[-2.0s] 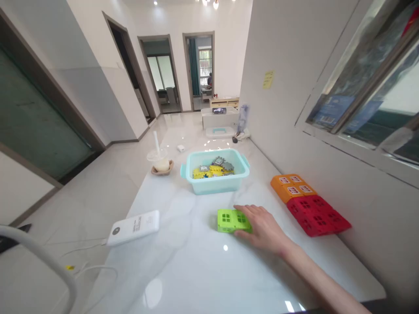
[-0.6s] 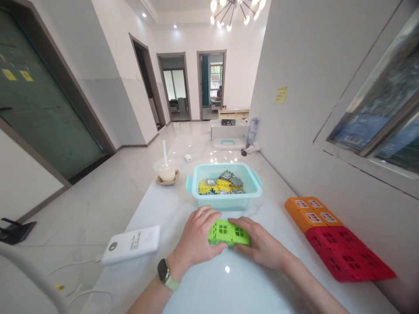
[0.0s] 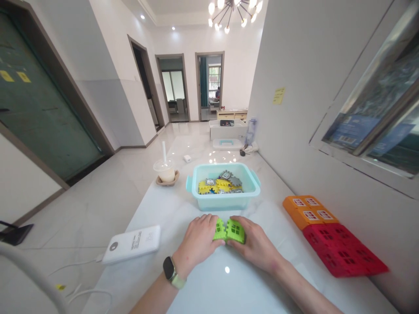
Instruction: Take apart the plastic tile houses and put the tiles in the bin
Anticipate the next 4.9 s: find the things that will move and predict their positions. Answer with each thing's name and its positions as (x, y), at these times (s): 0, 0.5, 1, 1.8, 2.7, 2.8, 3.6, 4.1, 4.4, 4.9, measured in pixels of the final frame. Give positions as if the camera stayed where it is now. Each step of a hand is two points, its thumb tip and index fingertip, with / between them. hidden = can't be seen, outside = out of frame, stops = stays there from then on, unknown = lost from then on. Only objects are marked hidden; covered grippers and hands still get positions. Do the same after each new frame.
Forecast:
green plastic tile cube: (236, 231) (240, 233) (240, 246) (226, 245) (231, 250) (230, 248) (237, 234) (235, 240) (226, 242) (226, 248)
green plastic tile cube: hidden (222, 226) (223, 228) (224, 220) (227, 222) (228, 222) (219, 233) (204, 218) stops
green plastic tile cube: (219, 230) (206, 230) (203, 235) (210, 240) (215, 240) (214, 240) (205, 236) (189, 225) stops
left hand: (223, 242)/(219, 223) (211, 249)/(213, 218) (210, 259)/(204, 227) (222, 263)/(221, 226) (232, 277)/(229, 232) (226, 268)/(229, 232) (212, 245)/(216, 221) (241, 275)/(229, 222) (231, 257)/(223, 220) (227, 249)/(229, 227)
right hand: (230, 239)/(230, 221) (234, 244)/(233, 218) (243, 263)/(236, 236) (231, 247)/(228, 236) (232, 229)/(229, 225) (233, 228)/(230, 225) (233, 249)/(228, 224) (228, 241)/(225, 224) (222, 254)/(218, 230) (232, 242)/(224, 237)

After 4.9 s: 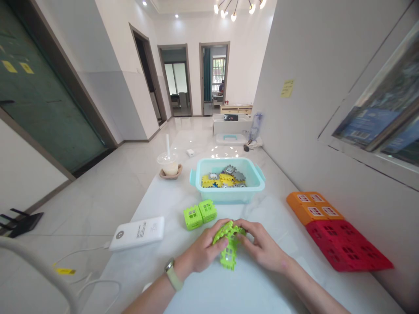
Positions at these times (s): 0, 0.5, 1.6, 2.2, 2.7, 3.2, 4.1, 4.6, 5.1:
green plastic tile cube: (228, 242) (226, 242) (230, 239) (228, 247) (245, 196) (231, 177) stops
green plastic tile cube: (208, 211) (208, 211) (208, 211) (208, 211) (209, 211) (230, 232) (230, 233) (225, 228) (239, 220)
green plastic tile cube: (193, 217) (193, 217) (193, 217) (193, 217) (196, 216) (214, 234) (210, 231) (211, 231) (199, 218)
left hand: (230, 242)/(232, 221) (233, 247)/(229, 225) (224, 247)/(233, 219) (230, 240)/(239, 228) (204, 216)/(204, 204) (220, 244)/(227, 226) (229, 250)/(223, 224) (225, 242)/(220, 219) (220, 232)/(213, 210)
right hand: (235, 235)/(227, 230) (232, 225)/(233, 222) (226, 232)/(222, 224) (226, 229)/(218, 229) (239, 193)/(237, 190) (225, 243)/(217, 219) (232, 230)/(227, 224) (224, 242)/(224, 212) (237, 218)/(236, 211)

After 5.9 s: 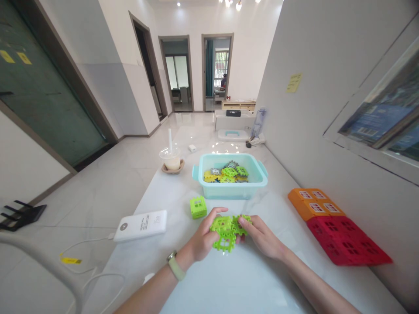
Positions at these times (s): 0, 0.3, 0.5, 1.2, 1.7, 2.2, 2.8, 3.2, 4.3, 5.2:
green plastic tile cube: (228, 231) (227, 229) (229, 241) (228, 227) (226, 232) (220, 227) (228, 227) (240, 199) (233, 176) (233, 176)
green plastic tile cube: (198, 208) (198, 208) (198, 208) (198, 208) (198, 208) (198, 208) (198, 208) (198, 208) (227, 227) (221, 220)
left hand: (220, 240)/(229, 215) (225, 236)/(224, 216) (225, 246)/(224, 218) (223, 219)/(225, 220) (215, 208)/(220, 217) (221, 216)/(213, 216) (225, 218)/(230, 212) (210, 213)/(207, 194) (232, 233)/(228, 215) (222, 225)/(215, 210)
right hand: (237, 219)/(232, 236) (239, 215)/(230, 207) (223, 254)/(215, 228) (238, 211)/(231, 209) (227, 232)/(223, 212) (229, 243)/(221, 211) (235, 217)/(226, 213) (235, 196)/(233, 180) (228, 234)/(231, 223) (225, 221)/(233, 227)

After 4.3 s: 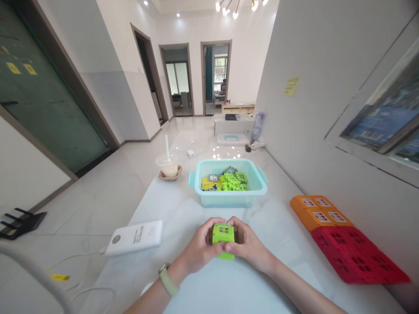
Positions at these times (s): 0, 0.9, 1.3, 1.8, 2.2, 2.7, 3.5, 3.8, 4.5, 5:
green plastic tile cube: (223, 239) (217, 232) (217, 225) (216, 225) (222, 236) (226, 233) (219, 234) (217, 231) (224, 235) (225, 180)
left hand: (229, 245)/(226, 224) (219, 236)/(212, 219) (213, 221)/(206, 209) (223, 237)/(214, 224) (225, 256)/(223, 225) (226, 249)/(223, 229) (220, 225)/(211, 220) (211, 217)/(211, 218) (234, 264)/(221, 215) (219, 238)/(210, 210)
right hand: (225, 246)/(229, 233) (223, 231)/(231, 238) (233, 226)/(233, 227) (231, 217)/(240, 224) (228, 232)/(228, 224) (231, 227)/(234, 218) (226, 226)/(226, 218) (224, 231)/(223, 219) (222, 229)/(220, 216) (250, 183)/(253, 165)

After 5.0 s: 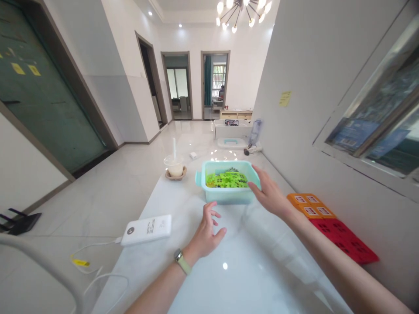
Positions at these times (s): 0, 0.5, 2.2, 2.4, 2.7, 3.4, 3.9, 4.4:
orange two-cube tile block: (317, 212) (317, 212) (253, 241) (243, 224) (239, 214) (240, 222) (247, 210) (255, 216)
orange tile cube with white window: (311, 199) (311, 199) (231, 225) (226, 218) (219, 207) (218, 211) (218, 215) (229, 220)
orange tile cube with white window: (297, 201) (297, 201) (238, 242) (226, 227) (226, 224) (222, 223) (213, 212) (224, 211)
left hand: (224, 229)/(216, 205) (227, 237)/(227, 213) (240, 260)/(237, 219) (222, 223)/(226, 213) (208, 205)/(224, 207) (212, 207)/(223, 216) (219, 227)/(218, 204) (226, 232)/(222, 211)
right hand: (251, 181)/(253, 166) (297, 224)/(298, 211) unknown

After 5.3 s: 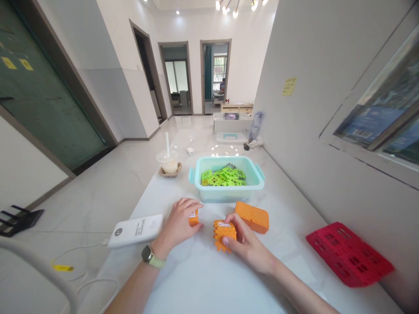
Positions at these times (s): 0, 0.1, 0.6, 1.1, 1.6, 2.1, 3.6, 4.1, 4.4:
orange tile cube with white window: (225, 235) (225, 231) (225, 229) (219, 235) (224, 229) (216, 230) (225, 241) (226, 227) (228, 172)
orange tile cube with white window: (193, 217) (187, 216) (187, 216) (187, 216) (187, 216) (187, 216) (187, 216) (179, 215) (195, 230)
left hand: (201, 224)/(207, 208) (206, 228)/(211, 209) (220, 237)/(226, 212) (214, 235)/(223, 222) (220, 236)/(232, 224) (209, 236)/(218, 212) (224, 233)/(227, 227) (193, 211)/(197, 204) (203, 229)/(215, 217)
right hand: (223, 236)/(226, 228) (229, 224)/(226, 225) (222, 228)/(219, 225) (231, 218)/(224, 228) (218, 230)/(214, 228) (227, 241)/(217, 233) (230, 221)/(216, 226) (225, 233)/(214, 221) (233, 170)/(235, 151)

